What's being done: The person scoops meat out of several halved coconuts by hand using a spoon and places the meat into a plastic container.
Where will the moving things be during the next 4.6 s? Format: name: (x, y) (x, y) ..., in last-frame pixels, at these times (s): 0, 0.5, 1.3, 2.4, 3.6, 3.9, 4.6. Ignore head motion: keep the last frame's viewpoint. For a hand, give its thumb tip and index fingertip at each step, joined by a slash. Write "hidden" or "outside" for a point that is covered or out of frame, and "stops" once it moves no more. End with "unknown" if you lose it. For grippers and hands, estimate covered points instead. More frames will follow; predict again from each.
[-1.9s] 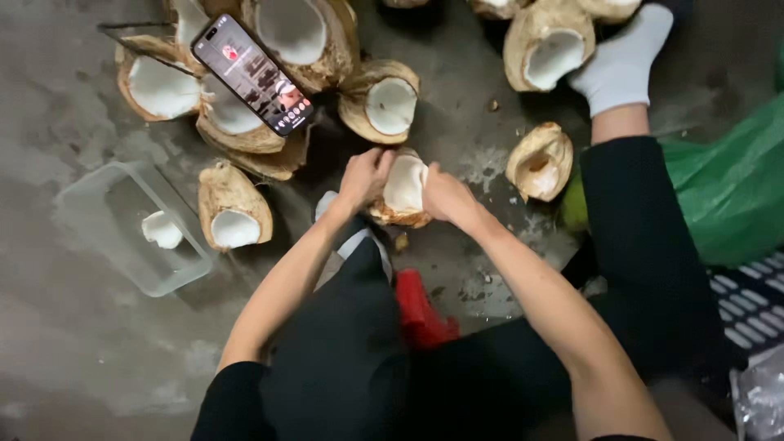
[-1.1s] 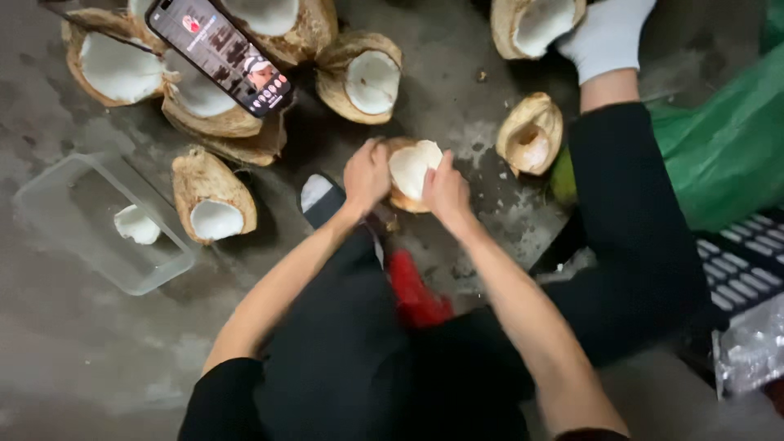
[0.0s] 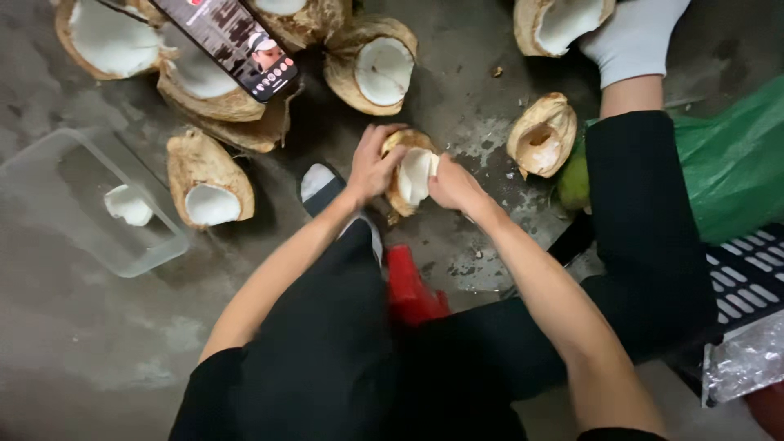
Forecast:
white plastic spoon: (434, 169) (431, 204) (433, 187) (421, 173) (404, 208) (401, 211) (400, 204)
round brown-rimmed coconut half: (410, 172) (408, 175) (402, 159) (393, 161) (401, 168) (403, 169) (398, 162)
large white piece of coconut meat: (415, 175) (405, 184) (398, 166) (388, 168) (401, 175) (404, 178) (400, 163)
left hand: (407, 146)/(404, 124) (388, 159)/(384, 133) (383, 127)/(386, 119) (387, 125)/(386, 120) (384, 147)/(385, 129) (383, 148)/(385, 132) (357, 142)/(359, 125)
right hand: (432, 183)/(448, 163) (442, 236)/(438, 206) (436, 197)/(434, 189) (432, 182)/(435, 180) (423, 218)/(415, 210) (415, 221)/(408, 212) (401, 209)/(399, 201)

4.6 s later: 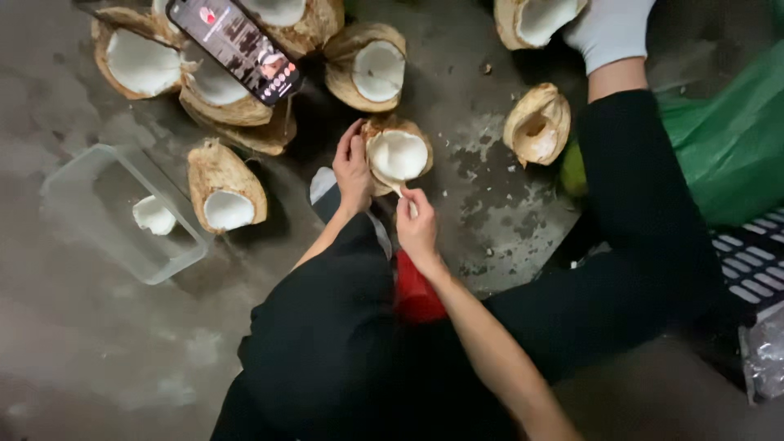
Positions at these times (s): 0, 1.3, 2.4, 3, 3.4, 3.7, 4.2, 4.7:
white plastic spoon: (402, 194) (401, 171) (446, 165) (440, 175) (496, 164) (453, 167) (419, 182) (412, 202)
round brown-rimmed coconut half: (397, 153) (398, 154) (384, 156) (398, 162) (450, 192) (444, 161) stops
large white piece of coconut meat: (399, 154) (406, 151) (152, 217) (129, 208) stops
small husked coconut half: (366, 67) (366, 67) (366, 67) (366, 67) (376, 90) (376, 153) (372, 142) (375, 150)
left hand: (357, 137)/(359, 122) (364, 150)/(356, 128) (101, 236)/(85, 244) (353, 85)/(323, 99) (371, 99)/(340, 88) (372, 165)/(335, 144) (359, 131)/(335, 128) (371, 146)/(345, 133)
right hand: (404, 198)/(401, 191) (401, 192)/(405, 199) (442, 169)/(435, 174) (410, 184)/(420, 186) (489, 188)/(502, 172) (450, 185)/(462, 177) (418, 198)/(430, 188) (407, 203)/(423, 194)

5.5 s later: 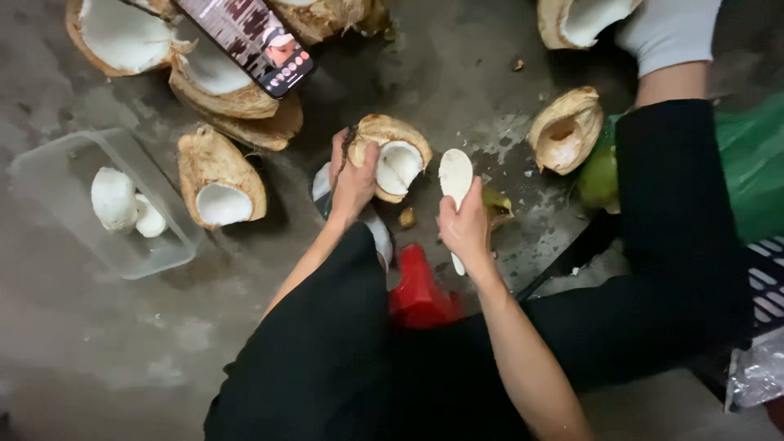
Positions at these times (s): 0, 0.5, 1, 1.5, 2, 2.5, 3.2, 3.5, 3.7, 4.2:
white plastic spoon: (457, 198) (474, 170) (565, 68) (471, 161) (449, 235) (450, 231) (449, 206) (451, 200) (448, 182) hidden
small husked coconut half: (391, 157) (406, 168) (443, 236) (433, 242) stops
husked coconut half with stem: (586, 20) (586, 20) outside (483, 95) (411, 175) (420, 180) (427, 179) (423, 177) (421, 176) (414, 171)
large greenish husked coconut half: outside outside outside (559, 26) (476, 123) stops
left hand: (373, 144)/(349, 127) (397, 159)/(369, 132) (450, 242)/(447, 203) (397, 152)/(373, 122) (391, 152)/(386, 136) (396, 160)/(392, 142) (403, 164)/(398, 142) (402, 162)/(397, 142) (400, 158)/(398, 140) (400, 147)/(401, 131)
right hand: (450, 201)/(475, 179) (471, 184)/(478, 172) (586, 15)/(561, 46) (467, 129)/(468, 136) (455, 216)/(455, 220) (446, 225)/(466, 208) (448, 205)/(464, 195) (451, 203)/(467, 185) (448, 198)/(462, 174) (442, 190)/(449, 156)

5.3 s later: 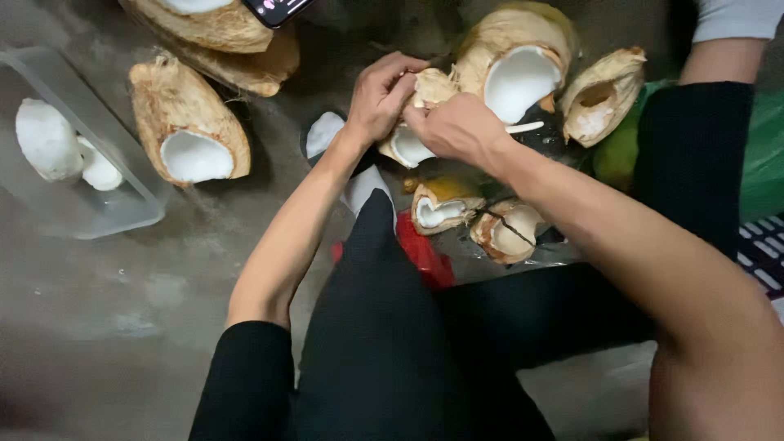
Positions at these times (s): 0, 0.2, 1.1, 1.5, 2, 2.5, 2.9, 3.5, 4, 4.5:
white plastic spoon: (490, 129) (490, 136) (487, 179) (489, 178) (487, 174) (474, 168) (471, 169) (465, 162) (460, 168) (455, 180)
husked coconut half with stem: (420, 118) (414, 118) (449, 181) (450, 177) (453, 173) (460, 172) (473, 176) (485, 173) (489, 179) (497, 186)
left hand: (413, 75)/(428, 69) (418, 77)/(434, 72) (419, 129)/(416, 98) (420, 130)/(415, 102) (423, 134)/(416, 109) (430, 140)/(419, 117) (435, 139)/(436, 114) (426, 125)/(432, 96) (434, 129)/(439, 106) (441, 131)/(450, 112)
right hand: (431, 119)/(420, 105) (420, 123)/(423, 125) (498, 213)/(501, 181) (492, 224)/(499, 186) (491, 215)/(499, 185) (477, 192)/(482, 174) (481, 189)/(482, 169) (457, 171)/(471, 156) (464, 176)/(472, 160) (447, 196)/(463, 177)

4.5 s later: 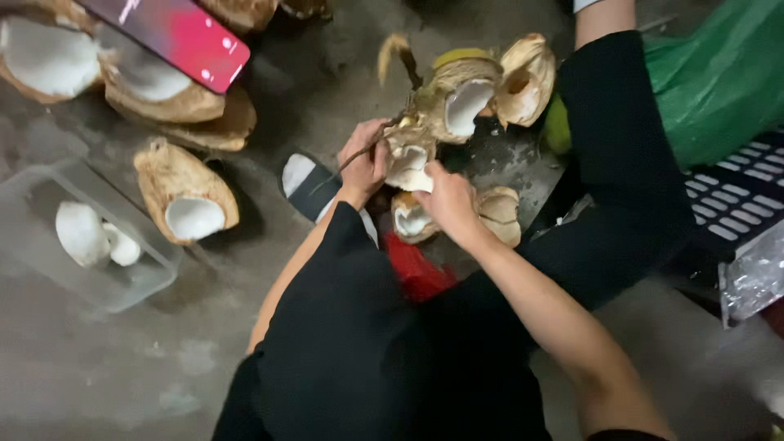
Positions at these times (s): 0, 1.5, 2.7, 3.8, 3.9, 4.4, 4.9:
white plastic spoon: (416, 181) (420, 182) (390, 173) (368, 179) (367, 182) (361, 197) (361, 197)
husked coconut half with stem: (409, 153) (406, 144) (391, 136) (382, 136) stops
left hand: (385, 140)/(387, 123) (375, 132)/(377, 115) (356, 132)/(352, 114) (351, 162)/(340, 140) (348, 175)/(340, 164) (340, 166)/(331, 171) (343, 169)/(333, 159)
right hand: (413, 196)/(423, 177) (434, 189)/(447, 195) (395, 179)/(402, 178) (350, 177)/(358, 156) (292, 171)/(302, 149) (233, 129)/(250, 114) (202, 115)/(211, 99)

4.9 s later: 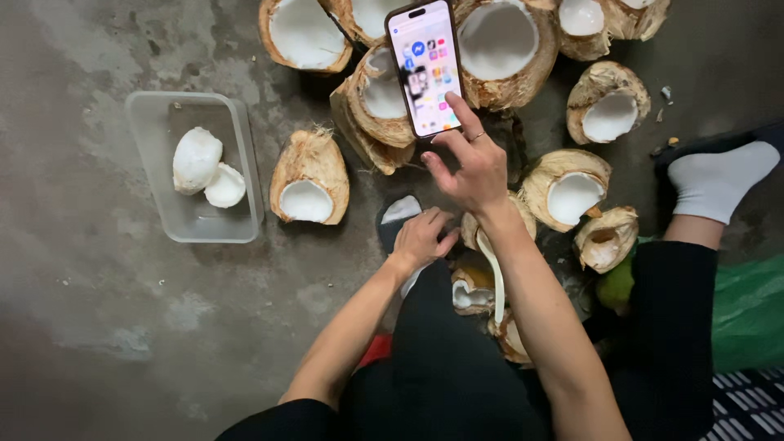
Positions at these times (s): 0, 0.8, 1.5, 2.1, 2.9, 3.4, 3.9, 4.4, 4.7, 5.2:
left hand: (458, 233)/(452, 219) (454, 229)/(447, 222) (447, 232)/(435, 236) (447, 231)/(435, 235) (453, 228)/(443, 228) (456, 226)/(448, 222) (455, 226)/(446, 222) (455, 226)/(444, 223) (454, 227)/(447, 220) (455, 226)/(443, 225)
right hand: (423, 153)/(436, 145) (419, 125)/(442, 125) (417, 192)/(426, 185) (415, 191)/(422, 183) (424, 162)/(435, 162) (420, 142)/(437, 145) (414, 93)/(446, 90) (435, 136)/(452, 143) (423, 151)/(445, 155) (424, 145)/(448, 151)

